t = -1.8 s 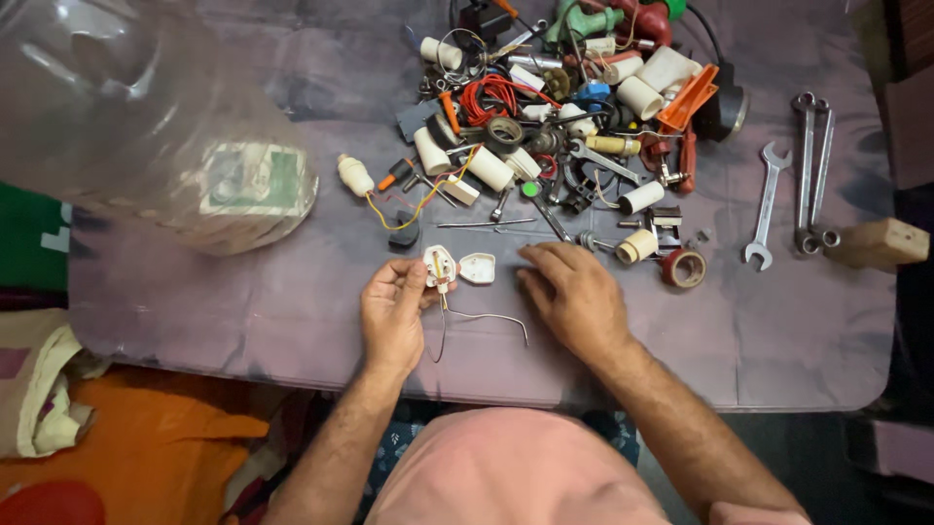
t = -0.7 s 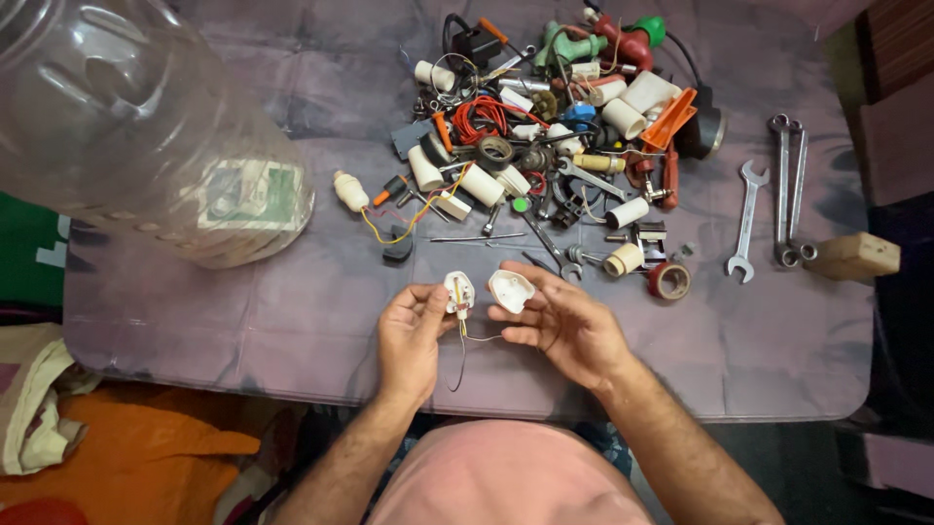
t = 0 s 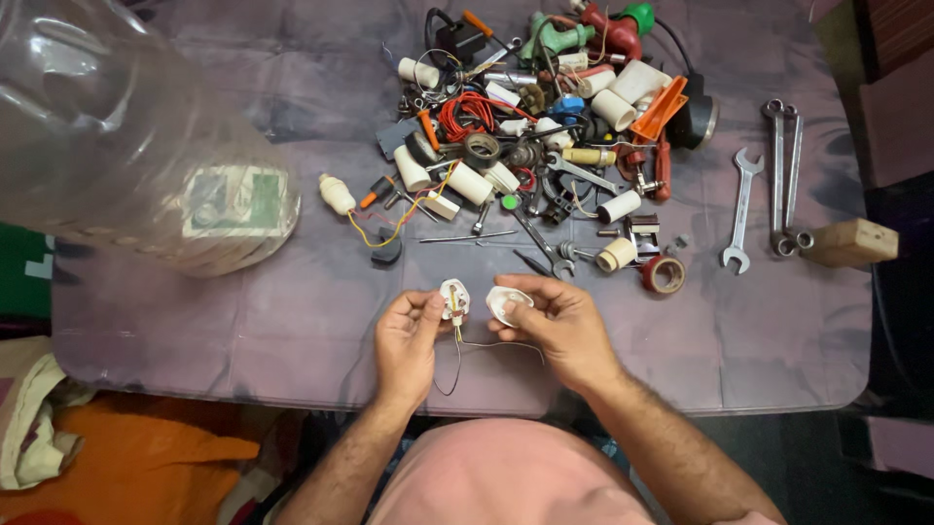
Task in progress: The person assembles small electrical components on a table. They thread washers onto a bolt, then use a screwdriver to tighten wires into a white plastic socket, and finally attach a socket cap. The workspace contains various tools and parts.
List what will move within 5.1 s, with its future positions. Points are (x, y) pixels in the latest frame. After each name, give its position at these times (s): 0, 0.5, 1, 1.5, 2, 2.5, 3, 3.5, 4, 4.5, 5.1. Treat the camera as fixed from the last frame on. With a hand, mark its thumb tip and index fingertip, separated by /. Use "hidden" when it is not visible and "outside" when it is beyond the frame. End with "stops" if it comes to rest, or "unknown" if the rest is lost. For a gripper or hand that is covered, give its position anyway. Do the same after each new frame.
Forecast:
white plug base with pins and wires: (454, 300) (453, 300) (455, 301) (454, 301) (456, 292) (473, 285) (475, 287) (472, 290) (475, 287) (485, 298) (489, 301)
white plastic plug cap: (508, 305) (510, 311) (519, 311) (509, 305) (509, 293) (487, 298) (497, 294) (483, 294) (479, 283) (487, 290) (491, 293)
left hand: (436, 298)/(445, 301) (435, 299)/(443, 300) (435, 299)/(444, 301) (434, 298)/(442, 300) (436, 290)/(445, 292) (458, 286)/(467, 291) (455, 285)/(466, 292) (457, 287)/(471, 295) (475, 298)/(471, 283) (470, 297)/(474, 287) (471, 296)/(479, 287)
right hand: (511, 304)/(499, 283) (534, 315)/(497, 279) (511, 304)/(499, 293) (537, 293)/(495, 274) (515, 319)/(512, 264) (482, 331)/(500, 266) (487, 330)/(509, 262) (472, 329)/(491, 264) (484, 325)/(497, 262) (507, 296)/(503, 271) (510, 297)/(501, 277)

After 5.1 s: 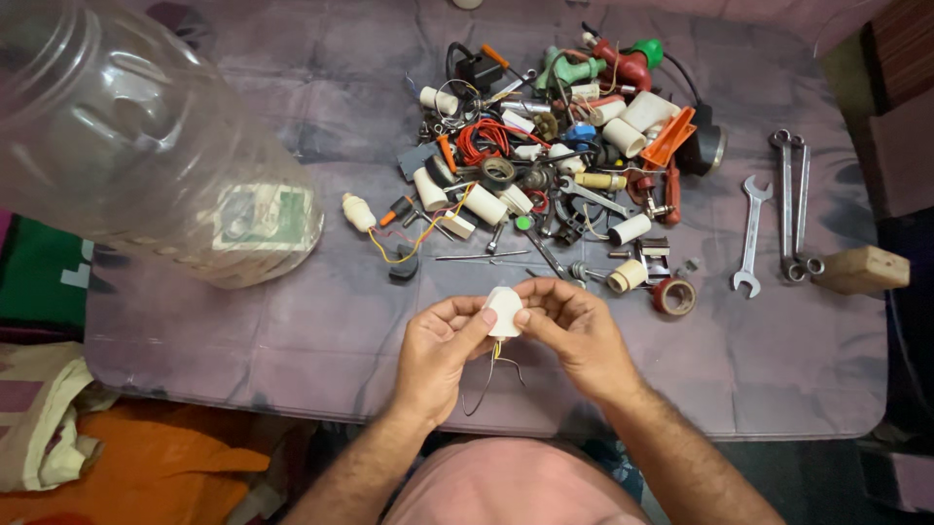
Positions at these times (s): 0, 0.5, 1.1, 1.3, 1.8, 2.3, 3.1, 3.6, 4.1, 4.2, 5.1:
white plug base with pins and wires: (502, 318) (518, 306) (509, 311) (507, 312) (490, 327) (460, 301) (458, 295) (462, 295) stops
white plastic plug cap: (504, 311) (512, 301) (502, 308) (501, 309) (486, 322) (455, 297) (452, 291) (455, 291) stops
small dark screwdriver: (556, 289) (556, 289) (556, 289) (556, 289) (556, 289) (558, 290) (508, 309) (490, 307) stops
left hand: (484, 313)/(492, 305) (503, 334)/(506, 305) (490, 338)/(509, 314) (499, 335)/(494, 306) (487, 340)/(491, 309) (458, 308)/(464, 301) (456, 299)/(460, 293) (458, 300)/(462, 291) stops
right hand: (522, 314)/(514, 295) (538, 316)/(518, 297) (526, 325)/(514, 293) (524, 326)/(513, 295) (513, 329)/(499, 303) (565, 299)/(567, 279) (520, 320)/(518, 303) (503, 322)/(503, 308) (501, 318)/(503, 306) (498, 315)/(502, 309) (489, 314)/(495, 304)

